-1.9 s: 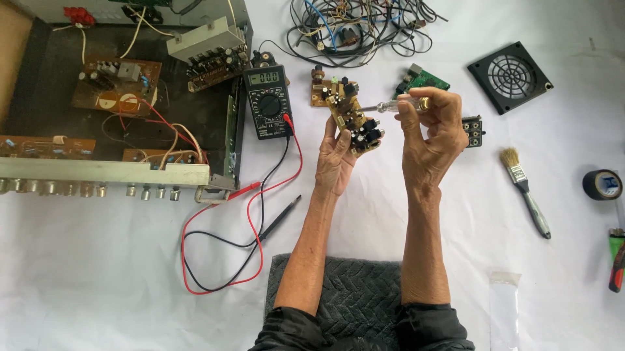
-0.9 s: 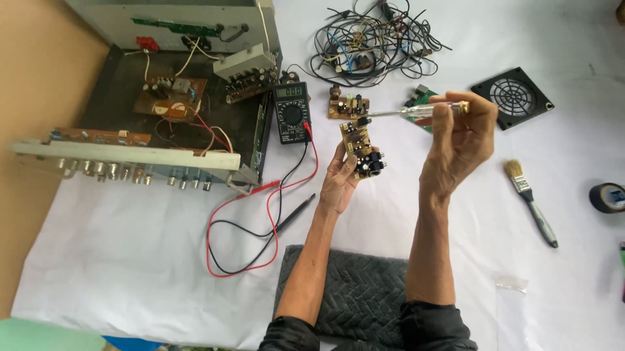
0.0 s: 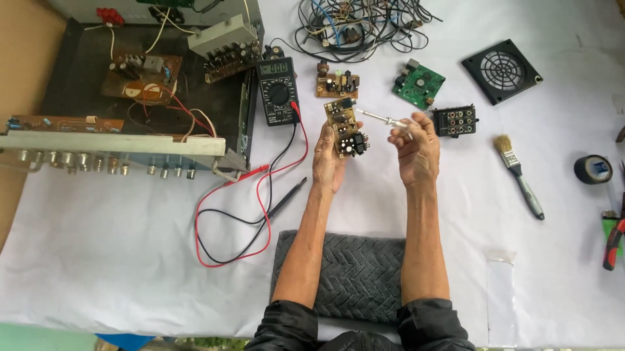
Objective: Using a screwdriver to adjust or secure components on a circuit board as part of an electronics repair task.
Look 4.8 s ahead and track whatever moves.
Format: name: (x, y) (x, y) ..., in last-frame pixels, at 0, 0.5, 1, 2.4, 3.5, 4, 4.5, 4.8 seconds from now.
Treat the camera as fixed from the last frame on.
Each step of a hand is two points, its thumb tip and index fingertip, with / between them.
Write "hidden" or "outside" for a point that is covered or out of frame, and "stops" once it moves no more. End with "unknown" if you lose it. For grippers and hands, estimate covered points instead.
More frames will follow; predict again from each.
long tan circuit board with black jacks: (345, 128) (347, 128) (354, 130) (356, 128) (360, 132) (354, 131) stops
clear-handled screwdriver: (391, 122) (399, 123) (406, 124) (401, 117) (403, 117) (414, 116) stops
left hand: (330, 127)/(338, 112) (334, 128)/(341, 114) (342, 129)/(350, 116) (347, 129)/(341, 106) (351, 129)/(352, 108) (343, 128)/(341, 107) (340, 129)/(342, 110) (337, 128)/(343, 110)
right hand: (415, 121)/(417, 116) (415, 122)/(419, 114) (436, 117)/(428, 115) (425, 114)/(423, 111) (430, 114)/(427, 113) (446, 116)/(440, 115) stops

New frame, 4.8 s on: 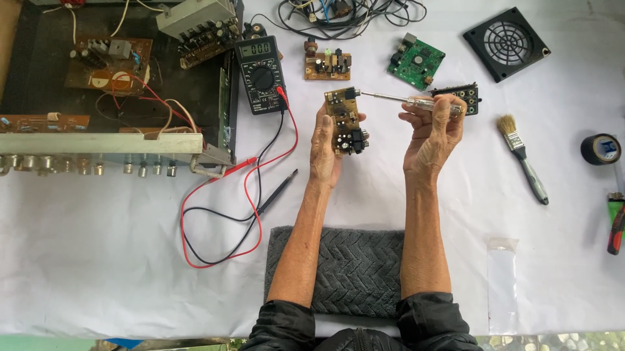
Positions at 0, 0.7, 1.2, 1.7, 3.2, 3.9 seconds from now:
left hand: (327, 117)/(333, 97) (337, 118)/(331, 98) (345, 119)/(334, 99) (345, 118)/(337, 100) (324, 115)/(338, 105) (328, 114)/(333, 100)

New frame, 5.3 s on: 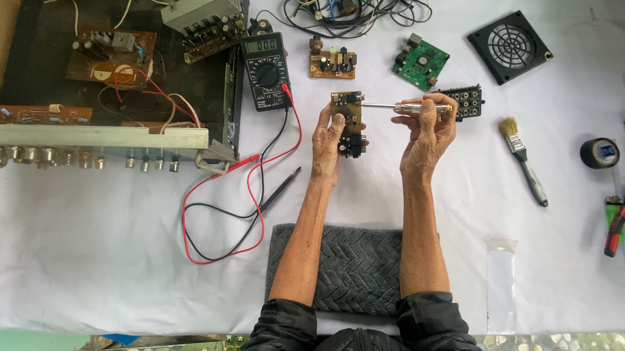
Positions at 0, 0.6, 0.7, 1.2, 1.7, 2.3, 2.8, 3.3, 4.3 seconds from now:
long tan circuit board with black jacks: (349, 123) (349, 122) (348, 121) (344, 120) (344, 120) (342, 120) (336, 116) (337, 118) (331, 114)
clear-handled screwdriver: (404, 107) (407, 110) (405, 108) (404, 109) (402, 110) (399, 109) (391, 109) (393, 110) (384, 107)
left hand: (339, 114)/(340, 98) (335, 114)/(340, 96) (336, 115)/(340, 96) (334, 114)/(335, 96) (334, 114)/(335, 96) (332, 115)/(332, 97) (326, 114)/(324, 95) (328, 114)/(324, 95) (324, 113)/(318, 94)

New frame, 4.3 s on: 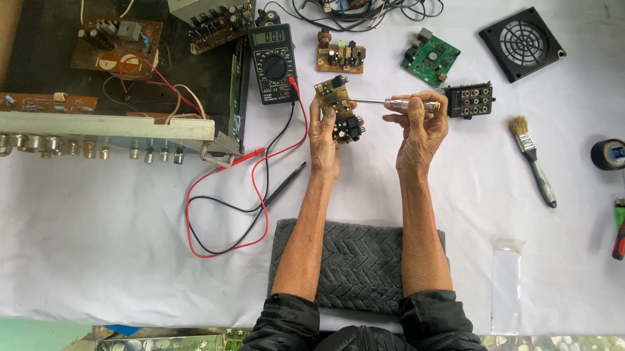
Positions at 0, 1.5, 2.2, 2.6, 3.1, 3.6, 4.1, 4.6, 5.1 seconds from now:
long tan circuit board with black jacks: (339, 109) (345, 114) (346, 114) (350, 113) (352, 110) stops
clear-handled screwdriver: (394, 103) (404, 101) (402, 102) (406, 104) (413, 107) stops
left hand: (331, 108)/(325, 88) (335, 111)/(336, 93) (335, 109)/(337, 93) (342, 110)/(341, 92) (338, 112)/(339, 87) (345, 111)/(341, 86) (345, 109)/(341, 85) (341, 109)/(341, 88) (340, 109)/(345, 91)
right hand: (417, 99)/(417, 97) (436, 97)/(431, 98) (430, 98)/(427, 96) (436, 100)/(432, 98) (443, 101)/(440, 98) stops

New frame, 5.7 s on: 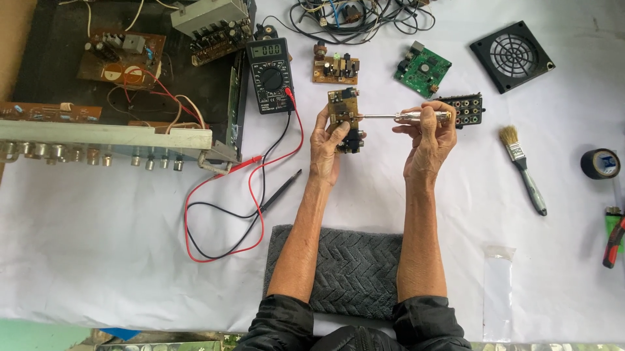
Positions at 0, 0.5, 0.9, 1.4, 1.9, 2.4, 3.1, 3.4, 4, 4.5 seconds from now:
left hand: (345, 124)/(337, 103) (351, 130)/(341, 110) (345, 128)/(338, 110) (344, 127)/(337, 109) (341, 123)/(336, 105) (351, 130)/(335, 102) (362, 135)/(342, 105) (362, 133)/(341, 102) (356, 132)/(339, 105) (355, 132)/(341, 104)

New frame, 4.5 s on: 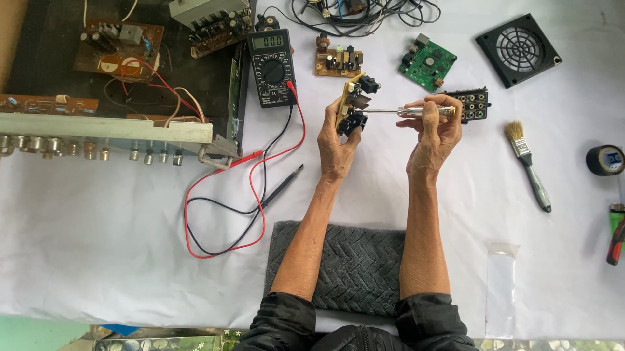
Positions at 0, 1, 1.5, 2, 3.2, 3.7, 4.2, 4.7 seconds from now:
long tan circuit board with black jacks: (353, 105) (346, 103) (347, 105) (343, 105) (338, 105) stops
left hand: (359, 127)/(345, 98) (360, 126)/(343, 99) (347, 118)/(346, 99) (343, 119)/(342, 100) (345, 120)/(337, 103) (343, 118)/(336, 101) (351, 127)/(334, 104) (347, 122)/(335, 104)

